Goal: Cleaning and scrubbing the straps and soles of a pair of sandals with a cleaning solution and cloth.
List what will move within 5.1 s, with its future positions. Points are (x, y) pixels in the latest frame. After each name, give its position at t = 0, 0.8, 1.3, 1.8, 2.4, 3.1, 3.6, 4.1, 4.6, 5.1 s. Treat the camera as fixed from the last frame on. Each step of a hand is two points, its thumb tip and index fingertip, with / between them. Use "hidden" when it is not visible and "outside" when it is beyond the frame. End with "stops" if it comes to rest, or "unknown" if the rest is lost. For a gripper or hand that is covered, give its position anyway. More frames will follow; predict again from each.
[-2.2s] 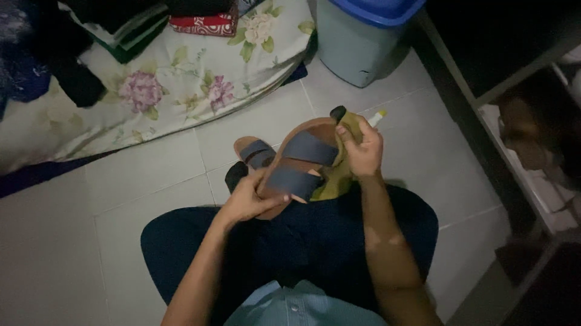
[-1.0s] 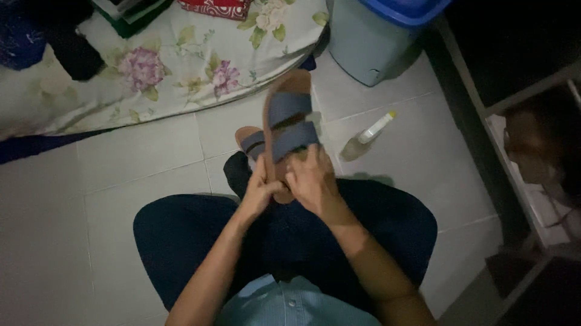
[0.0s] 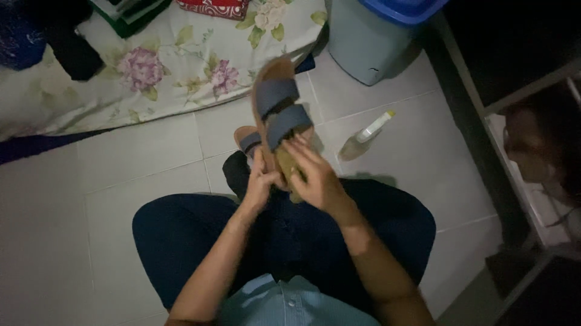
brown sandal with blue-gray straps: (281, 120) (319, 136) (278, 105) (271, 101) (261, 112) (260, 115) (281, 123) (288, 124) stops
olive-yellow cloth with black trim: (290, 165) (316, 181) (287, 141) (284, 146) (288, 159) (278, 178) (296, 139) (282, 147) (282, 150) (325, 124)
left hand: (279, 176)/(275, 146) (305, 188)/(299, 144) (276, 164)/(271, 131) (267, 161)/(266, 128) (245, 137)/(261, 136) (251, 141)/(258, 138) (281, 160)/(269, 143) (281, 164)/(273, 151) (282, 163)/(276, 148) (286, 166)/(278, 146)
right hand: (295, 165)/(290, 140) (311, 142)/(323, 116) (289, 166)/(275, 143) (290, 168)/(272, 150) (287, 185)/(274, 158) (288, 184)/(271, 173) (293, 159)/(278, 140) (281, 169)/(269, 154) (280, 170)/(269, 154) (333, 142)/(320, 121)

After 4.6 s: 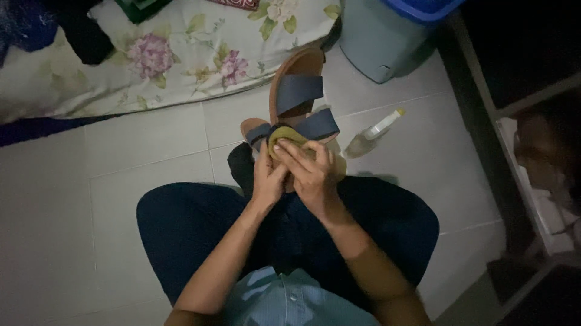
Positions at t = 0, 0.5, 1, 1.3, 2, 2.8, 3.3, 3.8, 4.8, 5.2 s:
brown sandal with blue-gray straps: (298, 116) (296, 119) (289, 114) (285, 113) (298, 124) (316, 139) (322, 148) (330, 153) stops
olive-yellow cloth with black trim: (290, 142) (336, 117) (310, 129) (328, 155) (328, 134) (360, 125) (373, 111) (375, 110) (350, 125) (364, 116)
left hand: (289, 155)/(284, 139) (293, 158)/(285, 138) (273, 142)/(279, 136) (258, 138)/(287, 137) (282, 154)/(288, 147) (300, 171)/(294, 139) (297, 180)/(303, 149) (308, 183)/(307, 151) stops
right hand: (287, 162)/(277, 145) (342, 137)/(331, 114) (317, 159)/(305, 130) (338, 157)/(333, 133) (328, 157)/(323, 128) (362, 137)/(356, 119) (370, 129)/(361, 108) (376, 130)/(366, 113) (354, 137)/(343, 134) (364, 130)/(356, 123)

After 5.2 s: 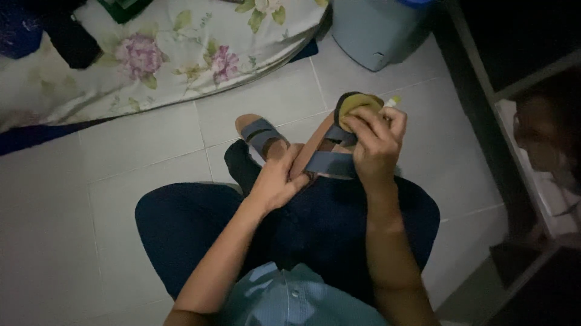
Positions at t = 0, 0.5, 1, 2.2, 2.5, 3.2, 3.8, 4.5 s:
brown sandal with blue-gray straps: (329, 147) (329, 152) (324, 144) (294, 114) (266, 97) (264, 96) (273, 98) (269, 97)
olive-yellow cloth with black trim: (358, 110) (359, 111) (375, 125) (319, 124) (298, 141) (286, 163) (284, 158) (282, 155)
left hand: (308, 178)/(303, 144) (305, 181)/(302, 149) (303, 174)/(303, 152) (284, 151)/(279, 126) (263, 137)/(262, 117) (233, 131)/(264, 116) (247, 137)/(267, 124) (248, 130)/(269, 122)
right hand: (358, 124)/(350, 116) (368, 126)/(353, 116) (385, 127)/(378, 109) (325, 145)/(316, 114) (305, 163)/(297, 142) (279, 185)/(265, 165) (281, 181)/(267, 160) (283, 179)/(263, 157)

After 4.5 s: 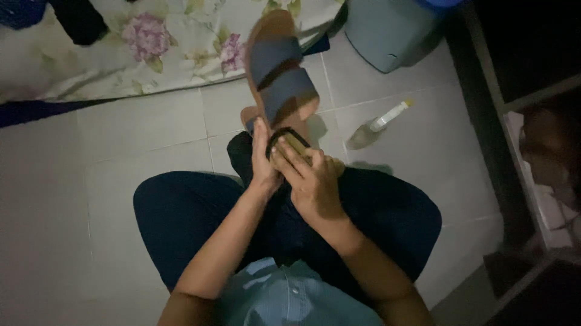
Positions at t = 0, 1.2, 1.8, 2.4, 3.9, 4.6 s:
brown sandal with blue-gray straps: (281, 91) (303, 101) (307, 106) (307, 113) (315, 115) (320, 117)
olive-yellow cloth with black trim: (295, 149) (307, 145) (311, 147) (324, 141) (333, 118) (343, 118)
left hand: (259, 123)/(279, 116) (277, 128)/(288, 129) (284, 130)/(292, 131) (296, 143)/(295, 139) (308, 154)/(299, 136) (309, 159)/(303, 138)
right hand: (294, 174)/(276, 150) (311, 165)/(300, 140) (316, 169)/(302, 142) (310, 157)/(310, 138) (329, 142)/(322, 115) (341, 139)/(334, 117)

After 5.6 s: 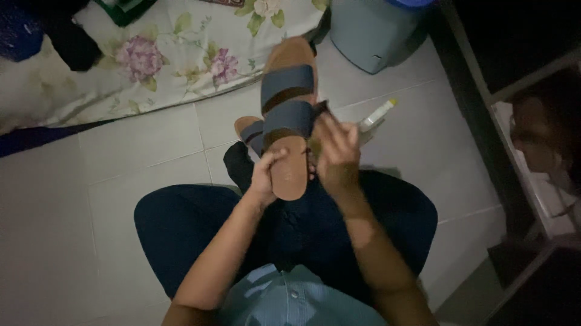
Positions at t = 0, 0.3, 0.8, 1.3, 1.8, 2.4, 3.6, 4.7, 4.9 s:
brown sandal with blue-gray straps: (289, 118) (278, 113) (286, 120) (303, 130) (310, 130) (327, 148) (323, 138) (327, 145) (320, 133)
olive-yellow cloth with black trim: (321, 129) (309, 133) (319, 143) (332, 137) (351, 138) (378, 109) (353, 118) (369, 134) (352, 140)
left hand: (284, 157)/(307, 149) (246, 133)/(283, 134) (249, 139)/(271, 134) (266, 150)/(277, 137) (293, 160)/(298, 148) (316, 177)/(317, 147) (304, 171)/(303, 132) (297, 182)/(293, 144) (299, 172)/(299, 140)
right hand: (329, 139)/(320, 120) (310, 156)/(302, 133) (324, 164)/(314, 136) (338, 141)/(330, 115) (371, 138)/(364, 106) (369, 122)/(361, 100) (338, 132)/(334, 126) (381, 116)/(378, 93) (359, 131)/(354, 123)

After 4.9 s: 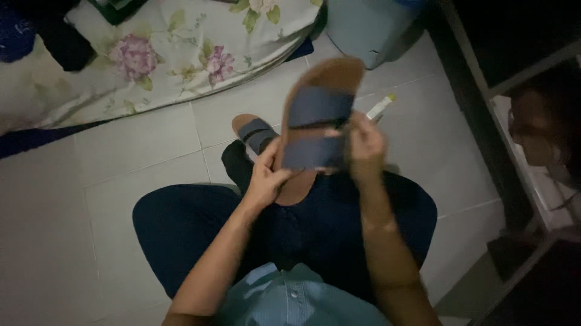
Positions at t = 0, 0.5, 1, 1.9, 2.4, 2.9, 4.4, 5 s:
brown sandal with blue-gray straps: (316, 131) (270, 94) (247, 85) (234, 88) (256, 116) (267, 117) (258, 130) (274, 116)
olive-yellow cloth with black trim: (349, 138) (319, 140) (292, 158) (306, 157) (287, 154) (305, 145) (312, 139) (315, 145)
left hand: (295, 171)/(295, 138) (262, 127)/(266, 110) (224, 120)/(255, 107) (212, 124)/(239, 99) (244, 124)/(266, 120) (259, 125)/(282, 125) (257, 131)/(250, 127) (265, 131)/(291, 122)
right hand: (355, 128)/(351, 121) (321, 144)/(310, 128) (280, 188)/(264, 169) (320, 146)/(322, 138) (276, 169)/(272, 162) (290, 165)/(279, 159) (304, 153)/(296, 147) (320, 143)/(310, 136)

